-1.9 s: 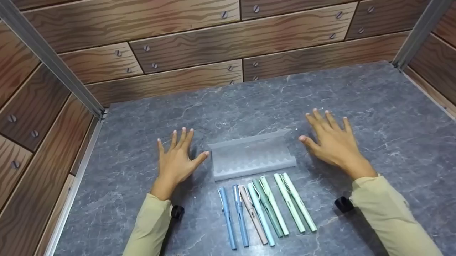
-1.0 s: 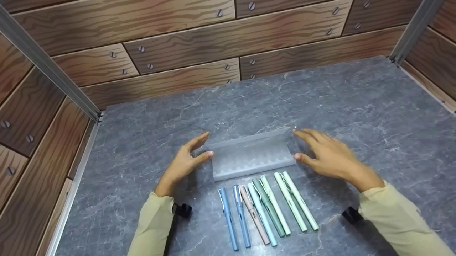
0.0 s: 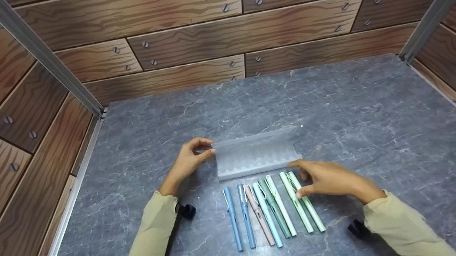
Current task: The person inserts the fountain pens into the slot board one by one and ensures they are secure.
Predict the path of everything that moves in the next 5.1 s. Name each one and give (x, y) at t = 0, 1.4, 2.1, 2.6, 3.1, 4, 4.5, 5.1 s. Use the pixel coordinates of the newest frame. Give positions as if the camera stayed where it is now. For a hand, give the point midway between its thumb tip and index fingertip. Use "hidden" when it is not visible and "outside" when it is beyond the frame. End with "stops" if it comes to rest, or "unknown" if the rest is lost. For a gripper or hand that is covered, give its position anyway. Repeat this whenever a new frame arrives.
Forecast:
light green fountain pen: (307, 201) (313, 194) (310, 186) (305, 171) (300, 157) (294, 132) (294, 132) (292, 137)
right hand: (296, 182) (296, 180) (296, 170) (297, 157) (296, 143) (296, 118) (297, 119) (293, 124)

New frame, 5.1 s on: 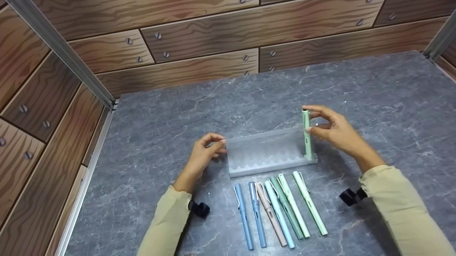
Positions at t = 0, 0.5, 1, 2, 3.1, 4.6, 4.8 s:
right hand: (309, 122) (309, 121) (310, 119) (313, 145) (306, 180) (297, 181) (297, 181)

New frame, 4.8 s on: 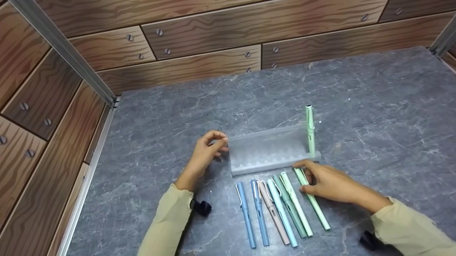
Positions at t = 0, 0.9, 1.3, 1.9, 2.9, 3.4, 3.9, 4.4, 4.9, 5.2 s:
light green fountain pen: (312, 199) (318, 182) (314, 168) (308, 146) (304, 130) stops
right hand: (300, 179) (308, 163) (309, 150) (305, 130) (306, 118) (304, 122) stops

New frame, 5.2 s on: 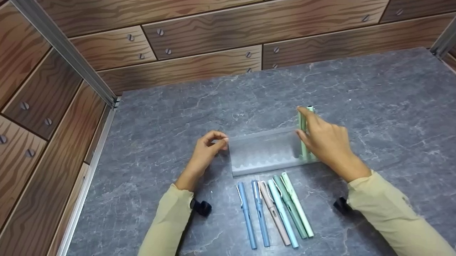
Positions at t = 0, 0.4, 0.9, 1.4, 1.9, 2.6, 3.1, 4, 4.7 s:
pale mint fountain pen: (298, 204) (298, 204) (298, 204) (298, 204) (298, 204) (298, 204) (298, 204) (303, 205) (307, 205)
right hand: (302, 124) (302, 123) (303, 127) (300, 140) (294, 161) (291, 186) (289, 187) (291, 187) (293, 189)

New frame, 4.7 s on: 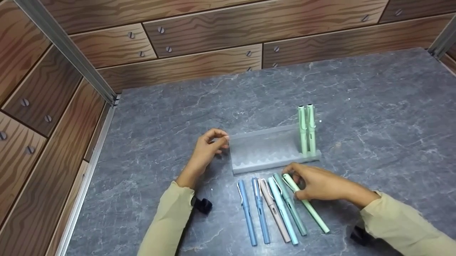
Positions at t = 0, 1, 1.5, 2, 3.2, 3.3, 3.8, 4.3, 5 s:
pale mint fountain pen: (306, 203) (311, 196) (311, 183) (307, 170) (304, 133) (303, 132) (298, 133) (297, 136) (294, 134)
right hand: (293, 187) (306, 178) (312, 165) (313, 154) (310, 121) (309, 121) (304, 122) (302, 127) (298, 124)

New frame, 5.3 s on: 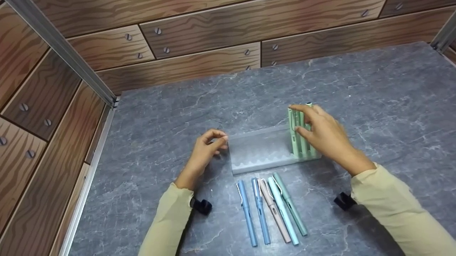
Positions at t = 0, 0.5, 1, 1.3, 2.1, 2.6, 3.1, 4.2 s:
dark green fountain pen: (290, 204) (290, 204) (290, 204) (290, 204) (290, 204) (290, 203) (295, 199) (300, 194)
right hand: (297, 121) (299, 120) (294, 140) (287, 163) (282, 187) (281, 186) (285, 185) (294, 179)

